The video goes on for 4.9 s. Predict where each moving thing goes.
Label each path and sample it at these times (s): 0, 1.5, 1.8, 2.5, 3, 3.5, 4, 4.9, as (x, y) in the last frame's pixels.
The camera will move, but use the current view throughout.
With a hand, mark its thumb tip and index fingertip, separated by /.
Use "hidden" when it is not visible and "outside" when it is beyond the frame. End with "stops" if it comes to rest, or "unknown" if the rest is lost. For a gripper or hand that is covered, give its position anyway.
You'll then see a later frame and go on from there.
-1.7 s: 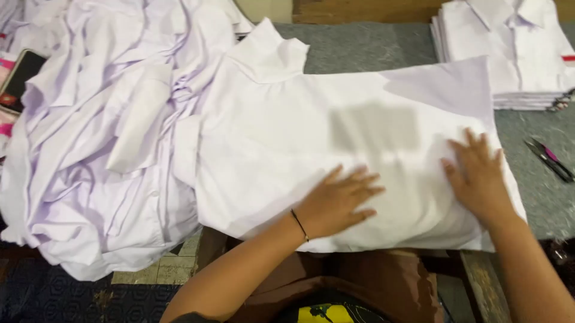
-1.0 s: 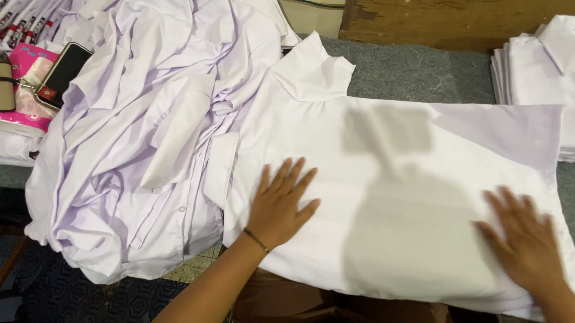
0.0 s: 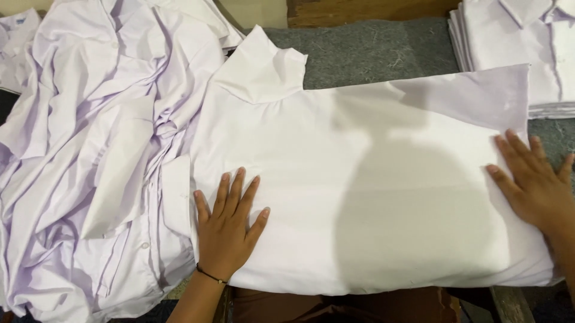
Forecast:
white short-sleeved collared shirt: (355, 205) (341, 238) (345, 235) (353, 233) (349, 231) (355, 229) (355, 229) (366, 232)
right hand: (490, 167)/(497, 136) outside/(574, 276) (566, 181)/(565, 179) (541, 137)/(547, 152) (539, 120)/(539, 131) (538, 119)/(539, 127) (547, 123)/(562, 126) (550, 159)/(570, 140)

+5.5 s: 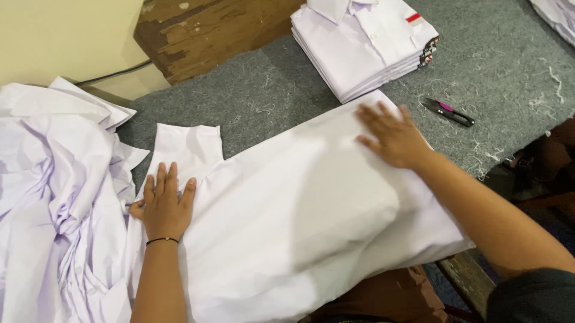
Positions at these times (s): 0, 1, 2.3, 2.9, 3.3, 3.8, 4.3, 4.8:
white short-sleeved collared shirt: (293, 231) (301, 230) (304, 186) (295, 180) stops
left hand: (192, 178)/(173, 166) (152, 183)/(140, 181) (153, 203)/(139, 191) (127, 186)/(135, 191) (119, 213)/(119, 193) (158, 295)/(161, 267) (129, 280)/(128, 256) (159, 282)/(162, 263)
right hand: (357, 140)/(355, 114) (388, 104)/(394, 107) (234, 168)/(227, 160) (183, 235)/(177, 221) (183, 236)/(177, 221) (189, 236)/(177, 220) (186, 237)/(176, 222) (185, 237)/(178, 222)

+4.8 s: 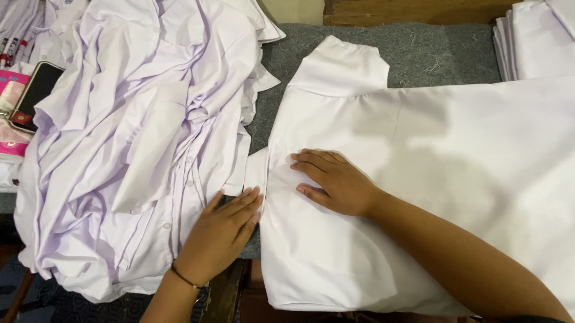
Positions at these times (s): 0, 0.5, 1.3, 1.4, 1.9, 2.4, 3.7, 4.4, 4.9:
white short-sleeved collared shirt: (436, 194) (436, 194) (436, 194) (436, 194) (436, 194) (436, 194) (445, 200) (448, 182) (449, 105)
left hand: (259, 216)/(263, 199) (271, 156)/(261, 156) (255, 139)/(259, 111) (269, 149)/(275, 126) (278, 167)/(288, 148) (276, 167)/(288, 146) (291, 124)/(280, 102) (283, 77)/(276, 73) (286, 44)/outside
right hand: (299, 189)/(293, 169) (298, 189)/(294, 170) (300, 189)/(294, 169) (299, 190)/(293, 168) (293, 221)/(281, 183) outside/(270, 277) outside outside outside

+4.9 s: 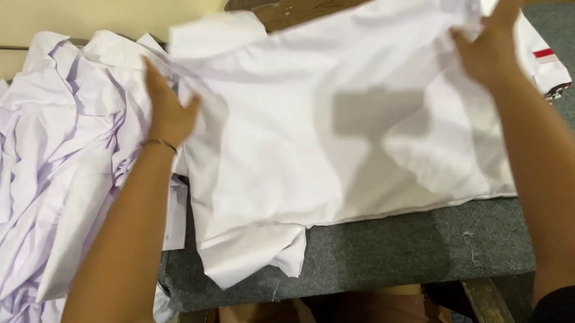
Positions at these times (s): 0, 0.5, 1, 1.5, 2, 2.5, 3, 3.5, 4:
white short-sleeved collared shirt: (346, 121) (346, 134) (334, 137) stops
left hand: (195, 96)/(149, 63) (186, 257)/(194, 228) (213, 288)/(227, 277) (200, 258)/(208, 245) (170, 231)/(167, 210) (164, 227)/(164, 212) stops
right hand: (456, 27)/outside (318, 248)/(293, 244) (305, 267)/(290, 267) (306, 314)/(305, 300) (214, 260)/(217, 212) outside/(161, 305) outside/(173, 291) (189, 307)/(192, 243) (196, 274)/(192, 228)

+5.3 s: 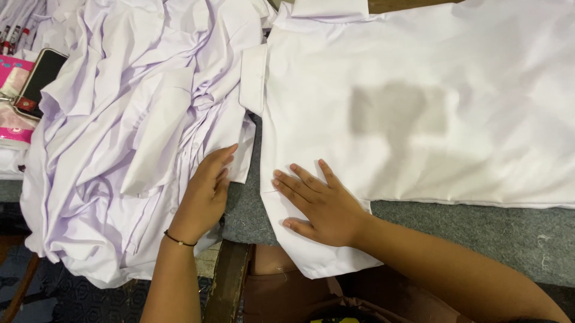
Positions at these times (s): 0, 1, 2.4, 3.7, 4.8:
left hand: (230, 181)/(238, 145) (260, 195)/(249, 144) (286, 182)/(293, 165) (365, 146)/(345, 116) (519, 260)/(498, 221)
right hand: (284, 223)/(276, 183) (284, 224)/(276, 186) (311, 269)/(291, 236) (430, 133)/(432, 117) (550, 105)/(502, 115)

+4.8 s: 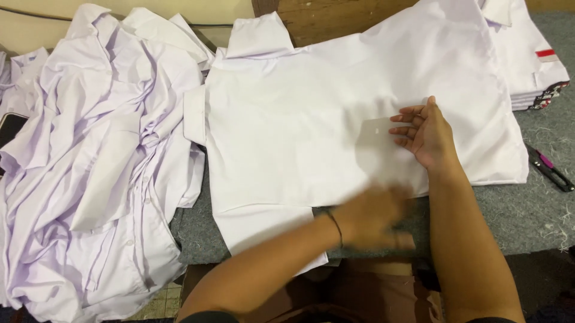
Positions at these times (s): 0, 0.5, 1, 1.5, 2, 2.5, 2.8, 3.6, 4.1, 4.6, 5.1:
left hand: (414, 228)/(407, 201) (352, 146)/(333, 122) (377, 224)/(388, 211) (290, 195)/(282, 166) (287, 197)/(280, 169) (286, 196)/(280, 168) (287, 194)/(280, 169) (286, 195)/(280, 169) (286, 195)/(280, 169) (288, 193)/(282, 167) (386, 241)/(387, 203)
right hand: (432, 99)/(402, 112) (431, 100)/(402, 112) (375, 121)/(365, 118) (343, 224)/(324, 216) (344, 146)/(340, 134) (340, 147)/(341, 146) (356, 209)/(348, 200) (341, 144)/(343, 145) (366, 207)/(365, 203) (365, 194)/(363, 190) (402, 123)/(392, 140)

